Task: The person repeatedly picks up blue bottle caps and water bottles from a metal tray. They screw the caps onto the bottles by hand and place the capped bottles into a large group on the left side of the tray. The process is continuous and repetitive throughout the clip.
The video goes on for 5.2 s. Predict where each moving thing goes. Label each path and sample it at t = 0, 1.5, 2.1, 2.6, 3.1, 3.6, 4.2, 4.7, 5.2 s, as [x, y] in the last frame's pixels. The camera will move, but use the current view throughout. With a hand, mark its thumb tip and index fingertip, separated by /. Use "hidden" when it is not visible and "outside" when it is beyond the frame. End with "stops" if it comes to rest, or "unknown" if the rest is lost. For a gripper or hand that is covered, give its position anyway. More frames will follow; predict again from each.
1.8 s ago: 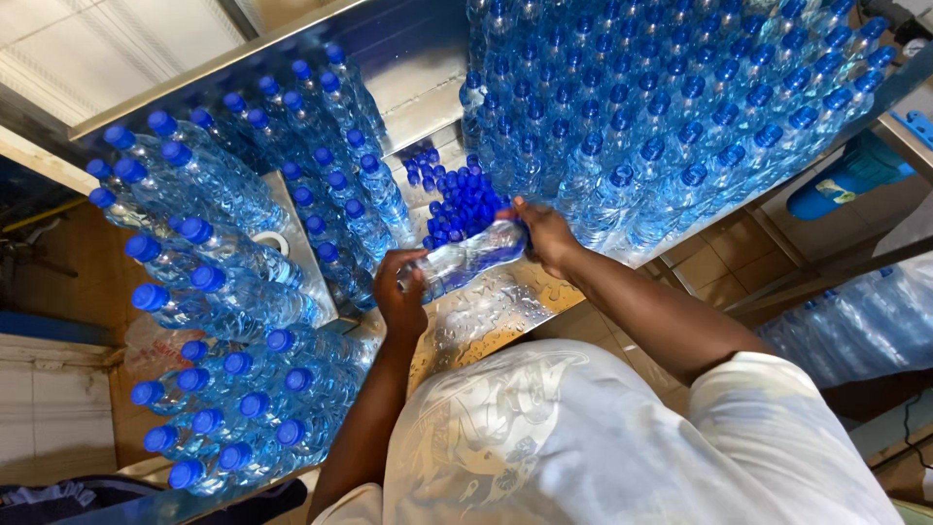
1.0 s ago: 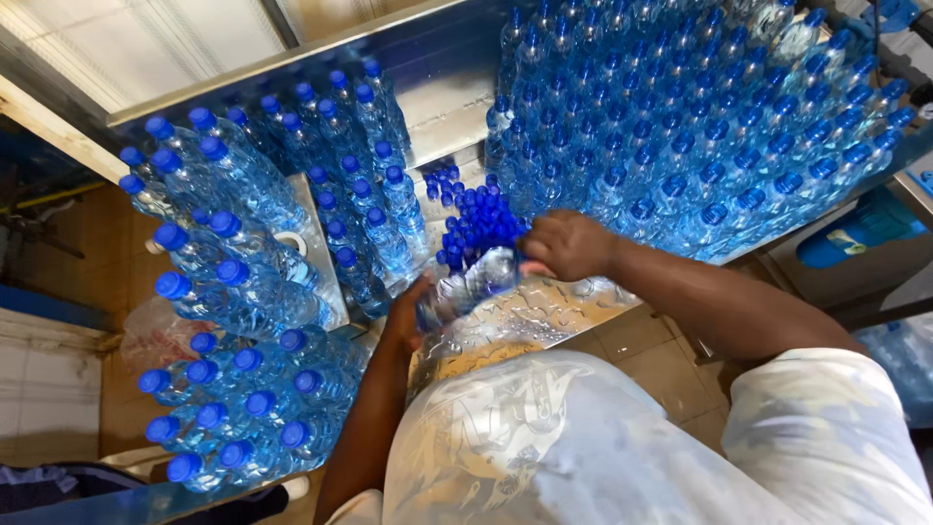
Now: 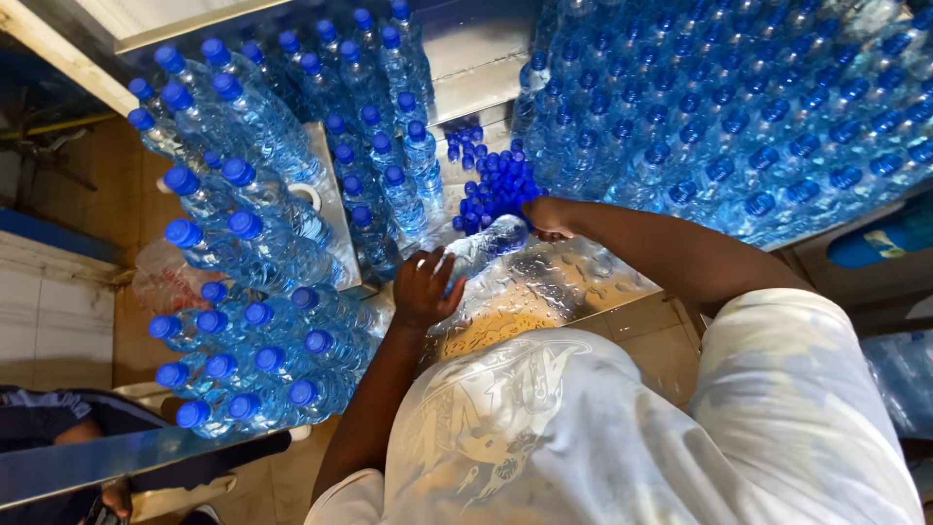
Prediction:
clear water bottle with blue cap: [483, 246] [409, 232] stops
clear water bottle with blue cap: hidden [639, 224] [522, 256] [503, 266] [506, 259] [494, 227] [428, 184] [435, 190] [435, 190]
left hand: [471, 274]/[461, 251] [503, 233]/[506, 225] [480, 236]/[506, 256] [469, 266]/[471, 285] [461, 257]/[464, 270] [479, 263]/[469, 237] [476, 242]/[471, 237] [491, 233]/[481, 228] [532, 208]/[524, 208]
right hand: [505, 198]/[528, 239] [656, 192]/[664, 188] [579, 216]/[569, 215] [545, 256]/[555, 257] [570, 239]/[575, 246] [530, 169]/[533, 197] [402, 168]/[408, 151] [492, 231]/[486, 204] [637, 140]/[656, 145]

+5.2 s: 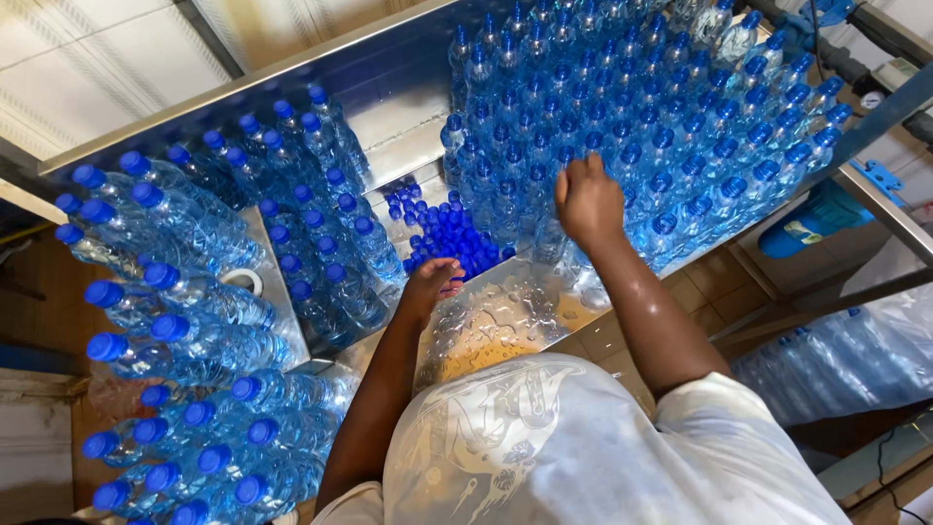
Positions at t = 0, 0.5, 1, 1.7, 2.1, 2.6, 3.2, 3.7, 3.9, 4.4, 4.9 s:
clear water bottle with blue cap: [574, 241] [559, 261] [460, 286] [439, 291] [441, 286] [389, 282] stops
clear water bottle with blue cap: hidden hidden hidden hidden hidden hidden hidden hidden [494, 207] [506, 220] [500, 231]
left hand: [465, 258]/[461, 257] [443, 281]/[446, 286] [395, 284]/[409, 279] [380, 297]/[386, 299] [391, 307]/[387, 298] [401, 320]/[390, 302] [424, 309]/[428, 310] [444, 304]/[449, 299] [450, 298]/[456, 290] [448, 300]/[454, 292] [438, 291]/[444, 284]
right hand: [546, 183]/[564, 184] [532, 226]/[545, 224] [509, 229]/[488, 250] [479, 265]/[477, 253] [490, 247]/[497, 266] [362, 262]/[371, 255] [380, 204]/[381, 195] [415, 189]/[414, 188] [483, 179]/[486, 165] [489, 207]/[495, 195] [502, 217]/[504, 206]

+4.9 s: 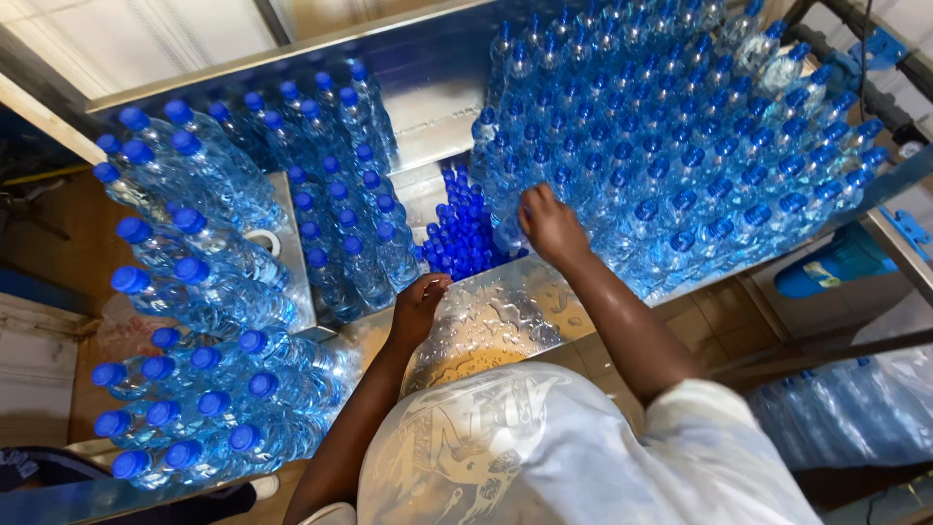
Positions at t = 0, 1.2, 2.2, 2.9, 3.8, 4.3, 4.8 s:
clear water bottle with blue cap: [515, 229] [464, 320] [319, 339] [329, 338] stops
left hand: [446, 277]/[452, 273] [412, 307]/[415, 311] [369, 368]/[366, 344] [429, 304]/[430, 300] [461, 280]/[462, 275] [460, 290]/[461, 285] [441, 297]/[443, 291]
right hand: [518, 215]/[522, 204] [507, 314]/[514, 292] [315, 337]/[323, 311] [478, 273]/[478, 255] [494, 230]/[509, 221] [490, 156]/[496, 151] [500, 178]/[500, 153]

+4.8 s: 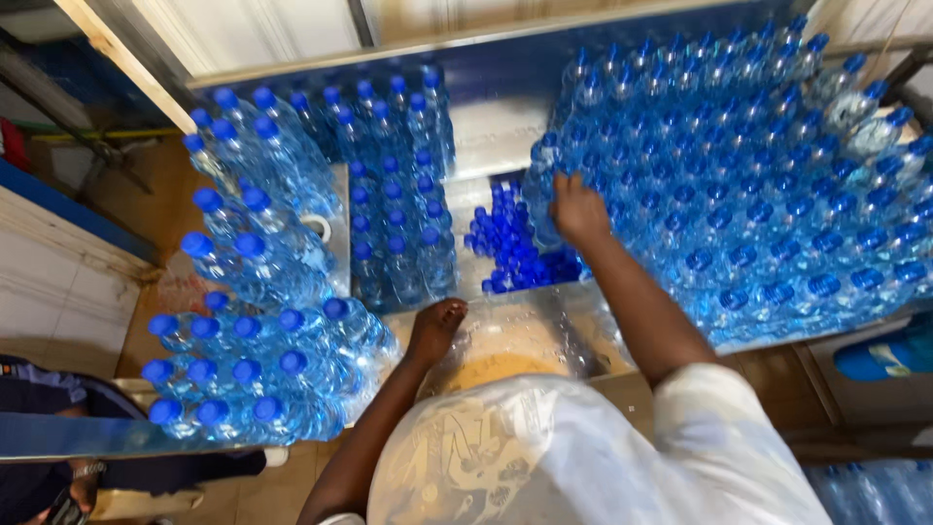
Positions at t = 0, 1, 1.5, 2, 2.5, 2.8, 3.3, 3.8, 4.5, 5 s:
clear water bottle with blue cap: [553, 216] [485, 308] [485, 305] [413, 324] [391, 315] stops
clear water bottle with blue cap: hidden hidden hidden hidden hidden hidden [542, 215] [543, 215] [521, 304] [512, 329]
left hand: [470, 311]/[473, 306] [436, 294]/[440, 299] [445, 316]/[442, 298] [435, 377]/[443, 362] [465, 374]/[467, 368] [492, 343]/[493, 343] [485, 320]/[491, 322] [486, 315]/[491, 317] [474, 278]/[485, 271] [469, 313]/[471, 329]
right hand: [550, 204]/[554, 180] [537, 274]/[536, 286] [547, 297]/[543, 310] [393, 300]/[400, 291] [417, 259]/[435, 278] [439, 282]/[455, 281] [521, 192]/[521, 199] [536, 182]/[544, 177] [579, 270]/[560, 290] [562, 311]/[557, 300]

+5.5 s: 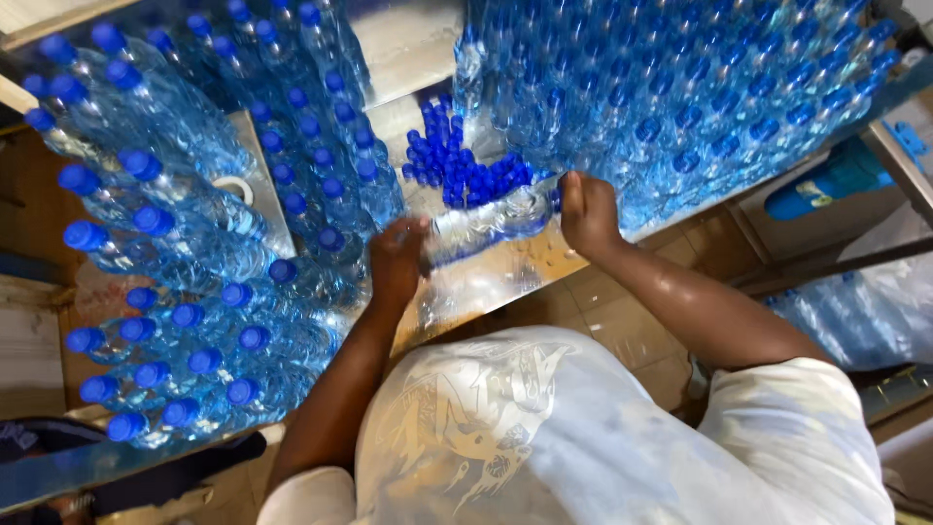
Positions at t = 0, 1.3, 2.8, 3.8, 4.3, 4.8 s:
clear water bottle with blue cap: [488, 225] [335, 331] hidden hidden hidden hidden
clear water bottle with blue cap: hidden hidden [472, 153] [472, 228] [489, 262] [360, 303]
left hand: [431, 228]/[432, 238] [340, 321]/[333, 291] [374, 173]/[399, 175] [417, 215]/[416, 231] [478, 310]/[485, 289] [340, 337]/[323, 271]
right hand: [572, 197]/[561, 215] [411, 249]/[406, 235] [531, 124]/[537, 113] [538, 220]/[541, 199] [501, 215]/[517, 243] [365, 313]/[361, 290]

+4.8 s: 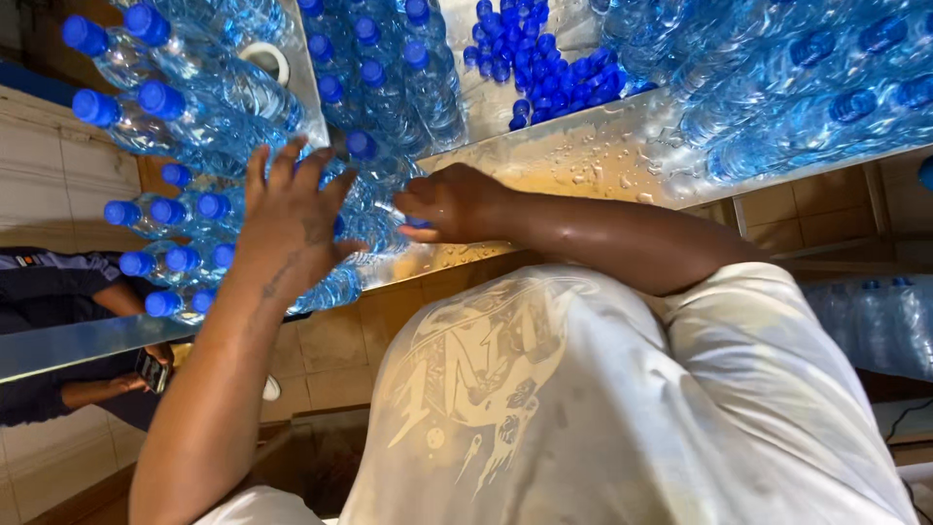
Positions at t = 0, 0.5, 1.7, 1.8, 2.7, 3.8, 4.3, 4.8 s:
clear water bottle with blue cap: hidden hidden [638, 36] [638, 26] [549, 107] [549, 180] [330, 290] [350, 274]
left hand: [365, 255]/[353, 180] [356, 265]/[361, 176] [375, 194]/[324, 95] [372, 117]/[370, 55] [472, 97]/[473, 102] [515, 265]/[528, 225] [325, 339]/[314, 224] [340, 298]/[349, 241]
right hand: [394, 235]/[392, 208] [477, 93]/[477, 93] [658, 9]/outside [670, 1]/outside [650, 65]/[655, 70] [615, 121]/[599, 139] [354, 330]/[333, 306] [433, 222]/[437, 229]

